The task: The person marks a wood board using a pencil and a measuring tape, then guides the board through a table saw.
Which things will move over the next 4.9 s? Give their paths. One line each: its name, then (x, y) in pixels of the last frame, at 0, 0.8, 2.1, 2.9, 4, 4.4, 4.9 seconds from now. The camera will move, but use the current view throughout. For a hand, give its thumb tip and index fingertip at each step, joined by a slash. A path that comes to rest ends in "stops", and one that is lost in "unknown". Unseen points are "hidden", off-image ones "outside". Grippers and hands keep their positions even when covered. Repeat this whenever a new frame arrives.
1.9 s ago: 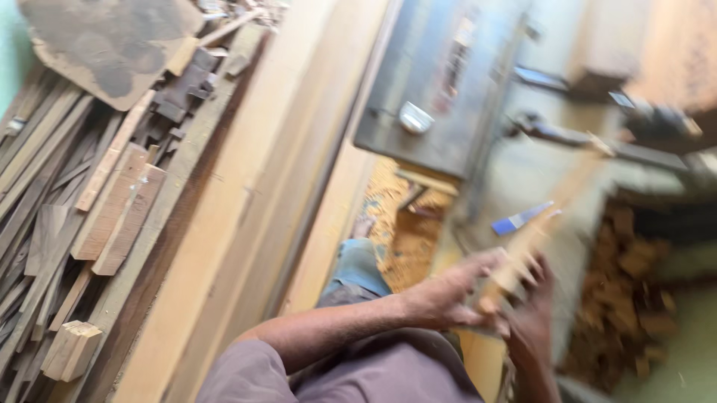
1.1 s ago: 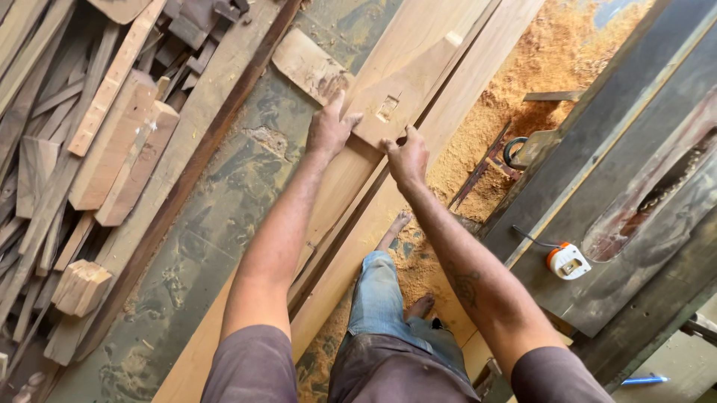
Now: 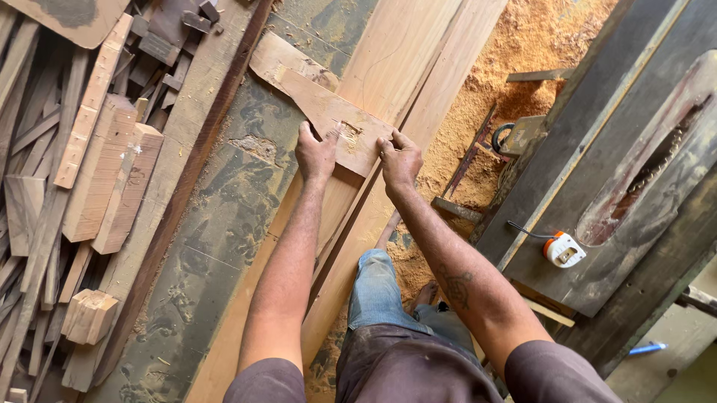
tapered wood board with square mortise: (336, 121) (338, 124) (323, 112) (327, 115) outside outside outside
blue pencil: (645, 349) (645, 349) (633, 354) (651, 209) outside outside outside
left hand: (343, 118)/(317, 119) (344, 117)/(318, 117) (384, 137)/(381, 107) (379, 165)/(366, 119) outside outside outside
right hand: (375, 127)/(391, 112) (376, 126)/(383, 122) (642, 342)/(659, 346) (668, 210)/(673, 190) outside outside outside

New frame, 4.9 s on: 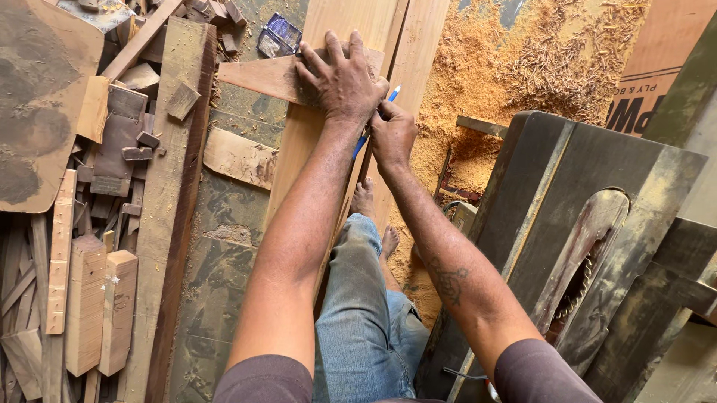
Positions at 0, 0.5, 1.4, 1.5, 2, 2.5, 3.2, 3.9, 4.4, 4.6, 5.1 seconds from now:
blue pencil: (376, 121) (377, 143) (373, 134) (373, 135) (374, 134) (376, 132) (381, 120) (379, 132) (286, 119) (252, 114) hidden
left hand: (393, 78)/(353, 9) (386, 74)/(354, 7) (389, 71)/(356, 5) (390, 69)/(357, 3) (393, 69)/(360, 2) (393, 67)/(360, 2) (400, 68)/outside (385, 62)/outside (295, 113)/(298, 101) (257, 111)/(261, 98) (300, 80)/(299, 69)
right hand: (363, 89)/(363, 88) (361, 112)/(376, 102) (363, 104)/(364, 98) (364, 105)/(365, 99) (364, 102)/(365, 98) (364, 103)/(365, 102) (364, 102)/(365, 103) (370, 109)/(368, 105) (312, 131)/(321, 85) (337, 122)/(313, 58) (331, 121)/(303, 60)

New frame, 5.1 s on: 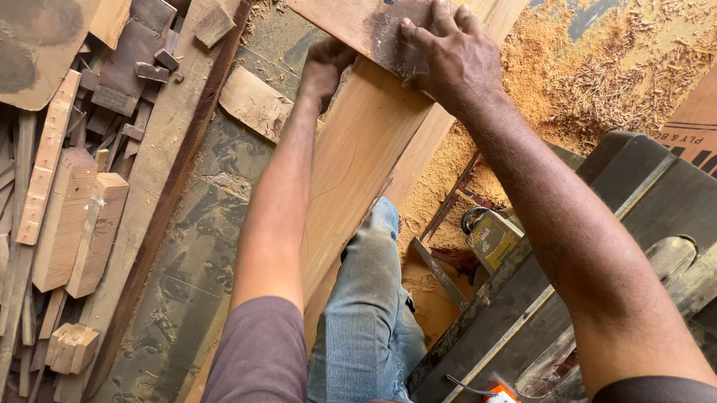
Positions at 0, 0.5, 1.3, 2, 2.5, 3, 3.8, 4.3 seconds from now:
tapered wood board with square mortise: (375, 27) (372, 27) (372, 31) (495, 295) (488, 374) (504, 399) stops
blue pencil: hidden hidden (265, 132) (443, 273) (450, 358) outside outside outside
white and orange measuring tape: (501, 394) (501, 394) (501, 394) (505, 402) outside outside (466, 376) (472, 342)
left hand: (374, 32)/(375, 19) (376, 18)/(370, 36) (266, 104)/(256, 86) (470, 300)/(465, 285) (463, 373)/(461, 365) outside (466, 366)/(469, 352) (476, 328)/(473, 324)
right hand: (397, 88)/(389, 8) (402, 82)/(389, 9) (402, 73)/(406, 3) (485, 379)/(509, 361) outside outside outside outside/(549, 393)

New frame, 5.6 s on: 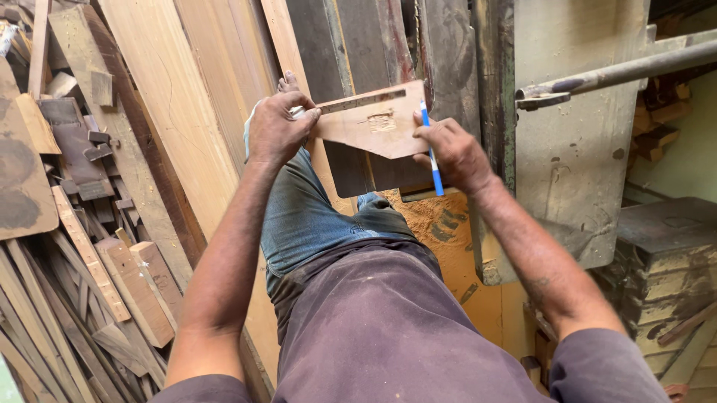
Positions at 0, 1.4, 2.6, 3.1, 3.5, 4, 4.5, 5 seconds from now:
tapered wood board with square mortise: (370, 123) (374, 83) (374, 83) (374, 83) (374, 83) (374, 83) (374, 83) (379, 89)
blue pencil: (431, 149) (449, 165) (426, 166) (426, 165) (424, 165) (437, 162) (466, 161) (587, 157)
white and orange measuring tape: (296, 111) (360, 127) (363, 122) (363, 122) (363, 123) (364, 124) (425, 152) (562, 149)
left hand: (315, 112)/(311, 113) (378, 127)/(370, 123) (373, 126)/(372, 122) (373, 128)/(372, 122) (373, 129)/(372, 123) (373, 131)/(372, 123) (433, 164)/(435, 134) (338, 72)/(353, 25)
right hand: (410, 156)/(418, 131) (424, 147)/(422, 138) (402, 152)/(405, 143) (401, 152)/(405, 143) (401, 153)/(405, 144) (411, 150)/(412, 142) (446, 150)/(444, 132) (575, 133)/(587, 120)

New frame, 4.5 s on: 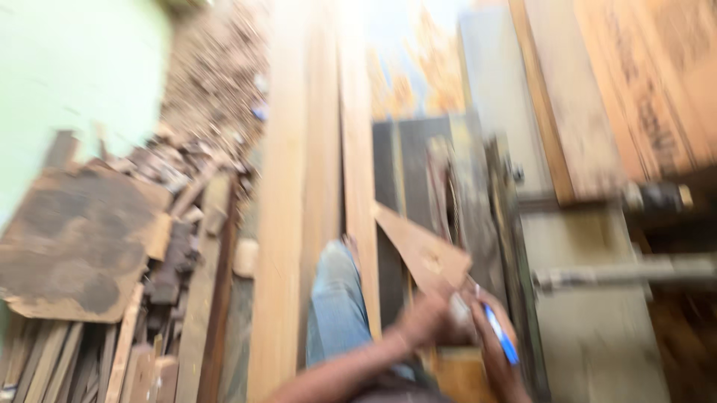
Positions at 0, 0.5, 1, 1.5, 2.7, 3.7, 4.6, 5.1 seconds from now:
tapered wood board with square mortise: (427, 253) (425, 256) (447, 279) (447, 279) (416, 289) (456, 262) (436, 271) (445, 275)
blue pencil: (497, 329) (614, 349) (613, 371) (599, 363) (581, 376) (566, 379) (537, 357) (528, 349)
white and orange measuring tape: (459, 310) (587, 335) (573, 334) stops
left hand: (467, 321)/(468, 295) (396, 239)/(412, 213) (419, 297)/(418, 267) (418, 298)/(418, 266) (396, 305)/(409, 254) (450, 288)/(456, 241) (405, 295)/(405, 257) (413, 300)/(411, 262)
right hand: (479, 315)/(476, 299) (596, 323)/(604, 313) (594, 348)/(610, 340) (582, 347)/(598, 337) (565, 352)/(578, 346) (553, 353)/(565, 345) (525, 334)/(526, 328) (516, 326)/(516, 320)

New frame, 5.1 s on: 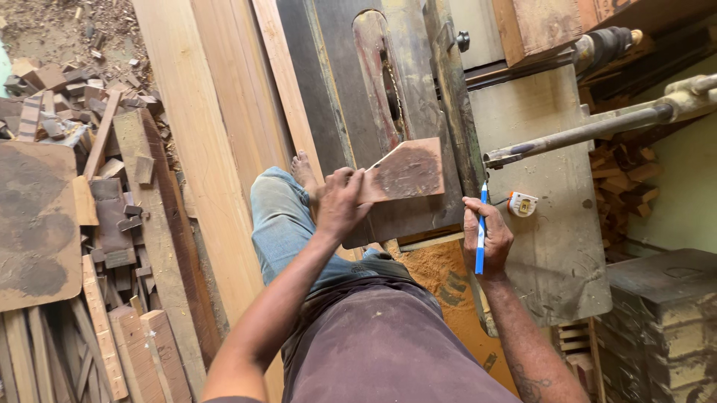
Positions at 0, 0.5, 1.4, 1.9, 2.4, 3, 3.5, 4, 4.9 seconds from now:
tapered wood board with square mortise: (398, 175) (422, 161) (409, 160) (404, 144) stops
blue pencil: (482, 228) (500, 233) (492, 231) (551, 219) (525, 212) (456, 225) (555, 227) (477, 234) (435, 227)
white and orange measuring tape: (522, 204) (522, 204) (522, 204) (522, 204) (517, 203) (435, 215) (539, 210) (456, 227) (411, 224)
left hand: (370, 206)/(360, 169) (394, 195)/(387, 175) (362, 179)/(367, 148) (357, 153)/(364, 128) (355, 156)/(365, 125) (359, 156)/(365, 126) (360, 153)/(369, 125) (415, 255)/(434, 204) (418, 238)/(415, 187)
right hand: (469, 210)/(470, 204) (489, 213)/(490, 206) (481, 212)/(483, 205) (535, 197)/(547, 191) (507, 208)/(526, 190) (426, 228)/(436, 200) (525, 212)/(549, 197) (442, 236)/(463, 212) (413, 225)/(413, 204)

